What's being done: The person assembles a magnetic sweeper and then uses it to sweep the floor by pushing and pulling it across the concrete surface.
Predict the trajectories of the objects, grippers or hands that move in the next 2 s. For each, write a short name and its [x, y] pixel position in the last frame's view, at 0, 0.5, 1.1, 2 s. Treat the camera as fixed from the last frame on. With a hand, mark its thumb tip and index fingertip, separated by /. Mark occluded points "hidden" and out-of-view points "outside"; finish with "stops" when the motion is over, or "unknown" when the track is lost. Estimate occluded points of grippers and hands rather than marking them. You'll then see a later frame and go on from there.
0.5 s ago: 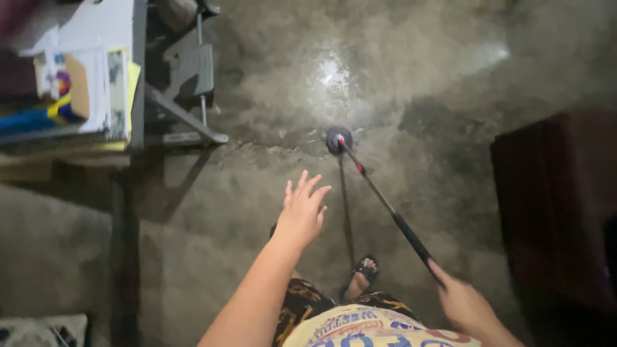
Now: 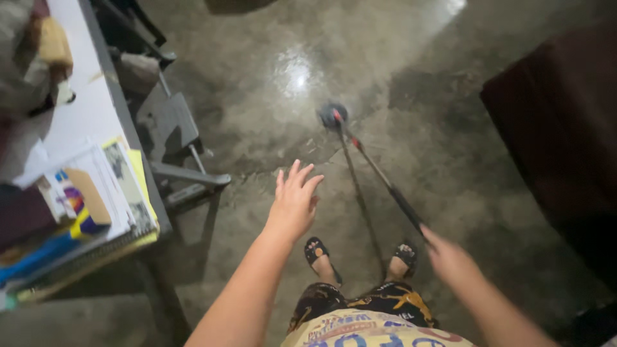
long-handled sweeper with round head: [377, 171] [385, 152] [401, 188] [392, 203]
left hand: [315, 202]/[321, 178] [318, 185]/[327, 163] [325, 157]/[337, 135] [330, 124]/[347, 109]
right hand: [429, 250]/[424, 227] [414, 223]/[413, 205] [426, 292]/[427, 269] [378, 299]/[389, 279]

